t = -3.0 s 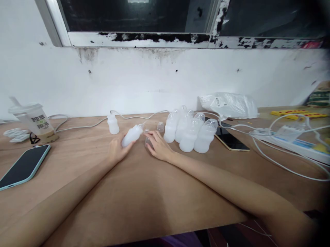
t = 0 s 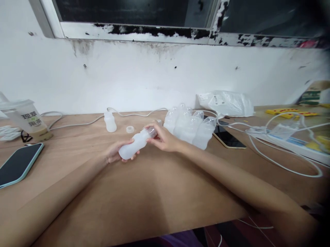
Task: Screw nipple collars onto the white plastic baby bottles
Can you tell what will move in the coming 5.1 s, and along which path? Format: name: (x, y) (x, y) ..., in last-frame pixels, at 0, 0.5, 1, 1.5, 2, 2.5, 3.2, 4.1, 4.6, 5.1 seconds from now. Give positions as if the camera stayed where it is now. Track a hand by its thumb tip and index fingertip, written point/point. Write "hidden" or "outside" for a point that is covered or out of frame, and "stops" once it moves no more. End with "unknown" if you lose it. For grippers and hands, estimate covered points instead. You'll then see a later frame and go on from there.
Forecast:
white baby bottle with nipple collar: (134, 145) (173, 140) (172, 137) stops
clear dome bottle cap: (151, 132) hidden hidden hidden (177, 122) stops
white screw collar ring: (130, 129) (130, 129) (130, 129) (130, 129) (130, 129) (130, 129) (130, 130) (134, 141) stops
clear silicone nipple: (145, 129) (145, 129) (145, 129) (145, 129) (145, 129) (145, 129) (144, 130) (143, 138) (147, 135) (144, 138)
left hand: (134, 140)/(141, 147) (140, 150)/(141, 145) (140, 150)/(142, 146) (140, 151)/(142, 146) (138, 154)/(141, 146) (138, 153)/(139, 143) (132, 139)/(133, 131) (137, 145)/(135, 135) stops
right hand: (147, 141)/(144, 130) (173, 132)/(173, 123) (175, 128)/(174, 119) (175, 129)/(173, 119) (146, 152)/(143, 137) (141, 156)/(138, 145) (143, 137)/(144, 129) (143, 140)/(141, 136) (146, 136)/(144, 132) (142, 141)/(144, 132)

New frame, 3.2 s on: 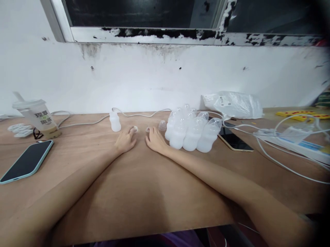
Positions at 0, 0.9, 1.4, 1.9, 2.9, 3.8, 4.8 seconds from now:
white screw collar ring: (135, 129) (138, 139) (138, 138) (138, 139) (144, 143) stops
clear silicone nipple: (148, 130) (147, 137) (151, 134) (149, 137) (145, 142) (143, 143) (143, 144)
left hand: (136, 138)/(137, 130) (141, 144)/(139, 135) (139, 143)/(137, 134) (140, 144)/(138, 134) (145, 147)/(145, 135) (143, 147)/(142, 143) (140, 145)/(142, 143)
right hand: (147, 136)/(148, 129) (147, 139)/(145, 135) (150, 136)/(148, 131) (146, 140)/(148, 131) (146, 139)/(144, 138) (145, 148)/(142, 143) (145, 145)/(139, 140)

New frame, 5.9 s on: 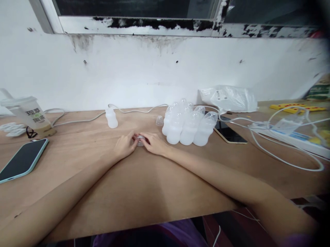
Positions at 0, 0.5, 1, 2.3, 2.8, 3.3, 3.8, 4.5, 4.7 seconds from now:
white baby bottle body: (111, 118) (111, 118) hidden (135, 132) (137, 134) (133, 135) stops
white screw collar ring: (140, 139) (140, 140) (141, 138) (147, 129) (148, 126) (145, 129) (146, 132) (144, 133) (144, 135)
clear silicone nipple: (140, 142) (140, 141) (143, 137) (150, 128) (152, 124) (150, 128) (150, 131) (149, 133) (148, 134)
right hand: (142, 139)/(137, 138) (143, 138)/(136, 138) (143, 136)/(138, 133) (150, 125)/(147, 123) (151, 125)/(152, 124) (146, 133)/(147, 124) (148, 137)/(145, 128) (146, 132)/(144, 129) (143, 140)/(143, 131)

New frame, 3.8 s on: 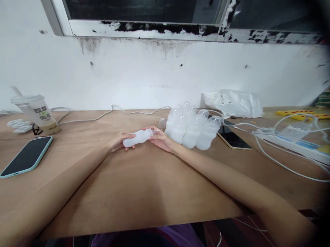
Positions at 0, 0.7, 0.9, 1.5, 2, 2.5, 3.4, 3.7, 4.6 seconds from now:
white baby bottle body: (136, 139) (135, 137) (135, 138) (136, 141) (136, 140) (137, 140) (137, 137) (135, 133) (130, 131)
white screw collar ring: (148, 134) (147, 134) (146, 136) (147, 140) (147, 139) (147, 139) (146, 137) (143, 130) (137, 126)
clear silicone nipple: (153, 133) (151, 134) (151, 136) hidden hidden (152, 139) (150, 137) (147, 130) (141, 123)
clear dome bottle cap: (162, 123) (162, 123) (162, 123) (162, 123) (162, 123) (162, 123) (162, 123) (162, 123) (144, 143)
left hand: (136, 136)/(140, 138) (136, 143)/(136, 131) (136, 143)/(136, 131) (136, 144)/(138, 133) (135, 144)/(138, 133) (136, 144)/(138, 134) (135, 142)/(138, 131) (133, 138)/(132, 128) (132, 136)/(129, 127)
right hand: (150, 138)/(148, 130) (149, 133)/(146, 130) (145, 141)/(145, 133) (145, 138)/(148, 142) (144, 141)/(150, 143) (145, 142)/(149, 142) (144, 142)/(145, 136) (143, 135)/(145, 126) (144, 149)/(139, 145)

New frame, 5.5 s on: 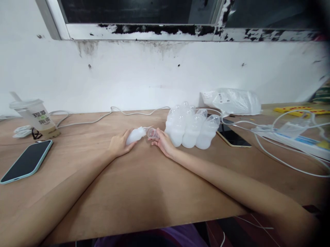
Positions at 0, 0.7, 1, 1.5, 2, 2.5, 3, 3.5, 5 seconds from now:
white baby bottle body: (134, 136) (136, 137) (137, 138) (139, 141) (138, 142) (152, 134) (158, 132) (159, 134) (163, 131)
white screw collar ring: (142, 131) (144, 132) (145, 133) (147, 135) (147, 134) hidden hidden hidden (164, 122)
clear silicone nipple: (146, 128) (148, 129) (149, 130) (152, 132) (152, 130) hidden hidden hidden hidden
clear dome bottle cap: (152, 134) (153, 131) (152, 131) (153, 132) (152, 131) (156, 117) (162, 115) (161, 116) (164, 116)
left hand: (136, 141)/(134, 130) (139, 143)/(136, 131) (139, 144)/(136, 131) (142, 146)/(140, 134) (142, 146)/(143, 142) (146, 151)/(148, 137) (147, 151)/(148, 140) (147, 151)/(148, 141) (143, 152)/(142, 138)
right hand: (157, 128)/(154, 131) (158, 128)/(155, 129) (153, 131)/(154, 126) (148, 136)/(151, 128) (146, 139)/(149, 127) (150, 133)/(150, 113) (156, 126)/(155, 111) (159, 125)/(155, 114) (142, 153)/(139, 143)

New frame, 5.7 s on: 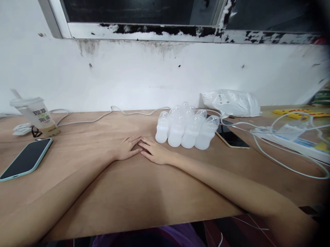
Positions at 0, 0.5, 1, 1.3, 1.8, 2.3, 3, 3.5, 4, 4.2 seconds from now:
white baby bottle body: (162, 132) (162, 132) (162, 132) (162, 132) (159, 132) (134, 141) (121, 138) (121, 137) (118, 136) (125, 139)
white screw collar ring: (163, 122) (163, 122) (163, 122) (163, 122) (152, 131) (141, 140) (130, 136) (129, 135) (130, 134) (137, 137)
clear silicone nipple: hidden hidden hidden hidden hidden hidden (135, 134) (135, 134) (136, 132) (142, 137)
clear dome bottle cap: (164, 116) (164, 116) (164, 116) (164, 116) (157, 117) (145, 141) (148, 132) (151, 128) (154, 124) (154, 124)
left hand: (142, 150)/(142, 138) (144, 160)/(140, 141) unknown
right hand: (142, 153)/(137, 143) (143, 151)/(144, 149) (141, 154)/(139, 141) (147, 143)/(141, 134) (155, 126)/(149, 120) (138, 148)/(138, 135) (145, 137)/(145, 128) (148, 126)/(148, 119) (141, 134)/(139, 121) (137, 145)/(137, 133)

